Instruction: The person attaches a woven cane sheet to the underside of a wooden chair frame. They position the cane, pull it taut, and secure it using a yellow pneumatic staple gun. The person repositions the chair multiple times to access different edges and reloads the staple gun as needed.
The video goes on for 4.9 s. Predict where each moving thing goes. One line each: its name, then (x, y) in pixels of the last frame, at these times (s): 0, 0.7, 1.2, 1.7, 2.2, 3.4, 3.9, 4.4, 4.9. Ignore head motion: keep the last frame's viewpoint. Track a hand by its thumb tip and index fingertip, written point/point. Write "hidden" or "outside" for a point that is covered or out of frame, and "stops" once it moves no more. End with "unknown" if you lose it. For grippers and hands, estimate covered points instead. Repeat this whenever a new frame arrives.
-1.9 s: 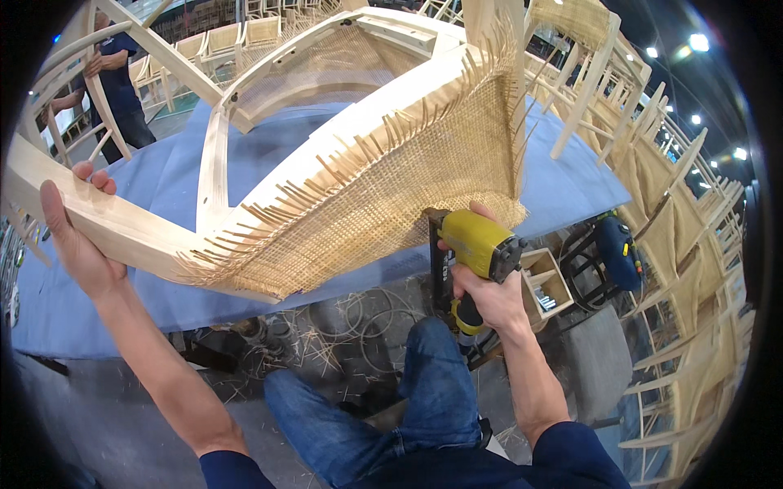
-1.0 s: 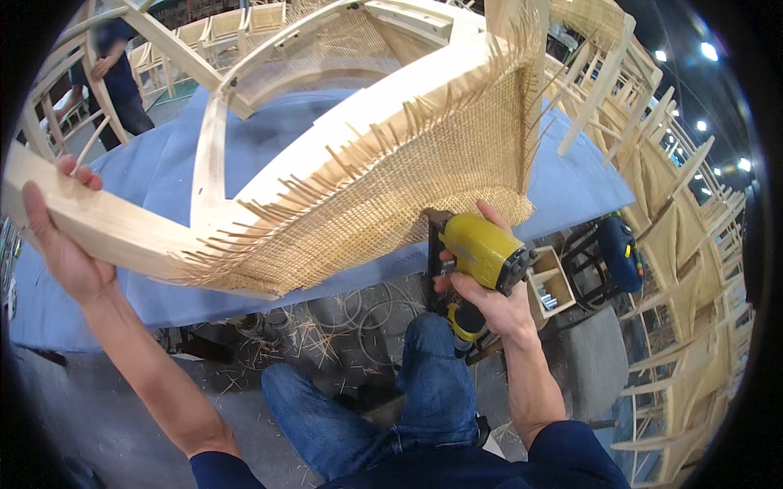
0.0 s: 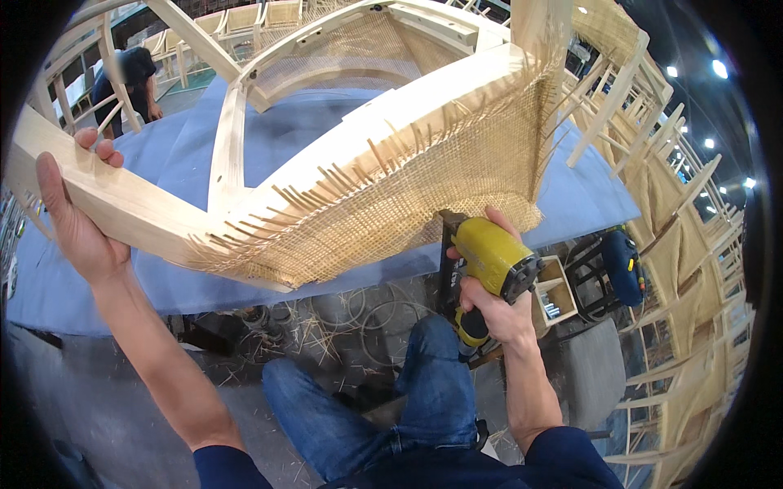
wooden chair frame with woven cane: (373, 137) (389, 132) (375, 137) (368, 143) (360, 143) (358, 140) (364, 136) (359, 144) (353, 143)
yellow pneumatic staple gun: (487, 264) (472, 271) (475, 272) (466, 267) (468, 272) (462, 273) (461, 276) (456, 276) (449, 282)
right hand: (462, 285)/(486, 210) (451, 297)/(469, 222) (454, 297)/(474, 227) (445, 288)/(466, 214) (443, 293)/(464, 219) (441, 291)/(458, 221) (438, 298)/(454, 230) (434, 298)/(446, 227) (428, 308)/(443, 234)

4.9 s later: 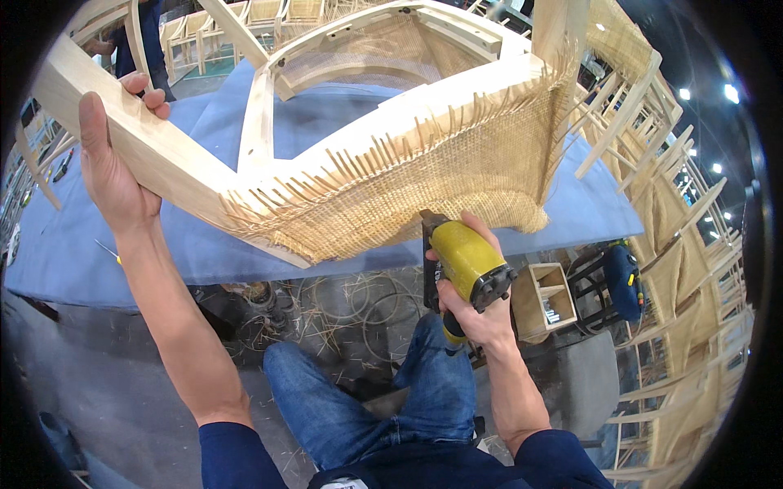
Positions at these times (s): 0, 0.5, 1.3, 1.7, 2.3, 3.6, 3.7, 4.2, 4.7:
wooden chair frame with woven cane: (389, 128) (375, 131) (365, 128) (369, 128) (349, 134) (317, 159) (318, 154) (311, 160) (316, 162)
yellow pneumatic staple gun: (465, 267) (459, 265) (442, 273) (434, 270) (428, 275) (412, 282) (417, 290) (406, 286) (400, 286)
left hand: (89, 107)/(120, 80) (97, 99)/(135, 76) (97, 97)/(133, 73) (97, 99)/(133, 76) (103, 92)/(136, 76) (88, 87)/(134, 75) (90, 84)/(137, 74) (87, 85)/(145, 75) (88, 84)/(137, 71)
right hand: (444, 290)/(462, 222) (437, 287)/(458, 217) (422, 295)/(438, 226) (413, 293)/(428, 226) (404, 299)/(420, 231) (390, 307)/(405, 243) (391, 310)/(408, 245) (384, 308)/(400, 242) (385, 303)/(393, 240)

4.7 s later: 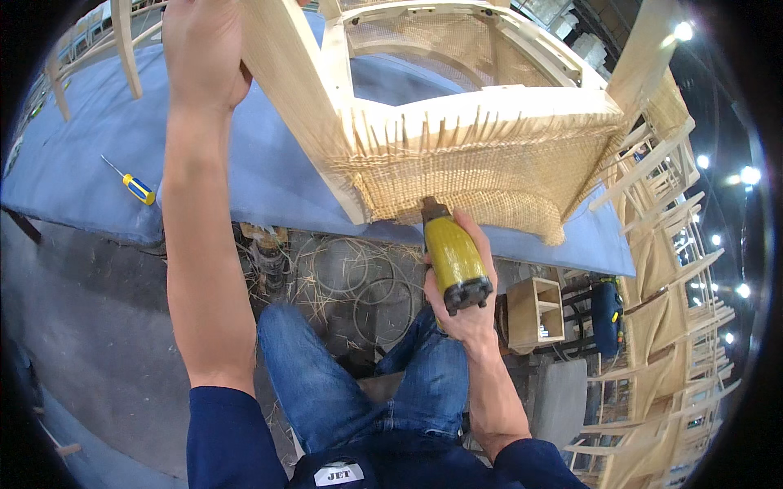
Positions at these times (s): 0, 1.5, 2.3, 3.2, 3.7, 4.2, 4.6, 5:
wooden chair frame with woven cane: (462, 112) (459, 116) (467, 109) (456, 113) (450, 91) (508, 88) stops
yellow pneumatic staple gun: (454, 262) (423, 267) (411, 268) (398, 272) (393, 325) (389, 319) (399, 327) (501, 322)
left hand: outside outside outside outside outside (342, 180)/(303, 100) (474, 213)/(515, 188) (499, 192)/(535, 164)
right hand: (433, 276)/(459, 215) (403, 284)/(430, 221) (394, 285)/(420, 222) (383, 290)/(404, 224) (386, 341)/(399, 293) (386, 338)/(400, 290) (396, 344)/(404, 300) (490, 335)/(509, 293)

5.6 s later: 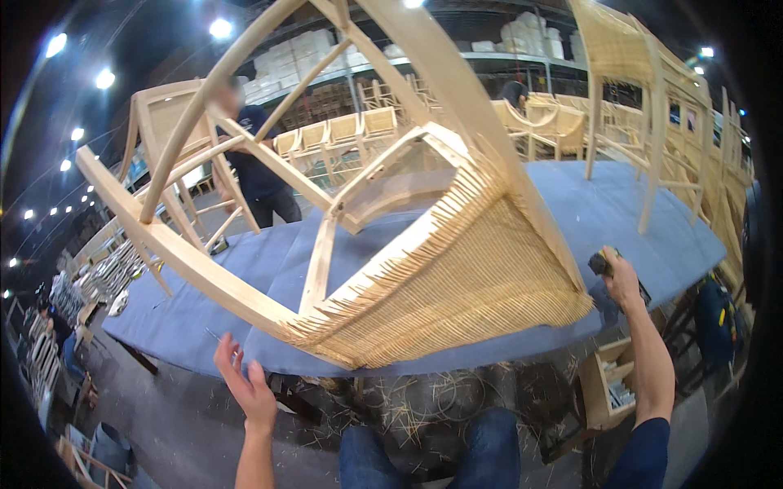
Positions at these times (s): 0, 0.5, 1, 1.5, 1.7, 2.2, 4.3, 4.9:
wooden chair frame with woven cane: (385, 226) (380, 244) (389, 188) (366, 181) (363, 179) (373, 170) (358, 102) (358, 102)
left hand: (254, 361)/(233, 338) (219, 291)/(233, 282) (205, 263)/(217, 260) (202, 282)/(219, 283) (200, 286)/(217, 290) (212, 279)/(226, 286) (329, 232)/(328, 233) (313, 455)/(320, 458)
right hand: (607, 279)/(605, 248) (575, 255)/(572, 240) (522, 244)/(511, 244) (466, 150)/(461, 160) (456, 158)/(452, 173) (464, 162)/(464, 170) outside outside

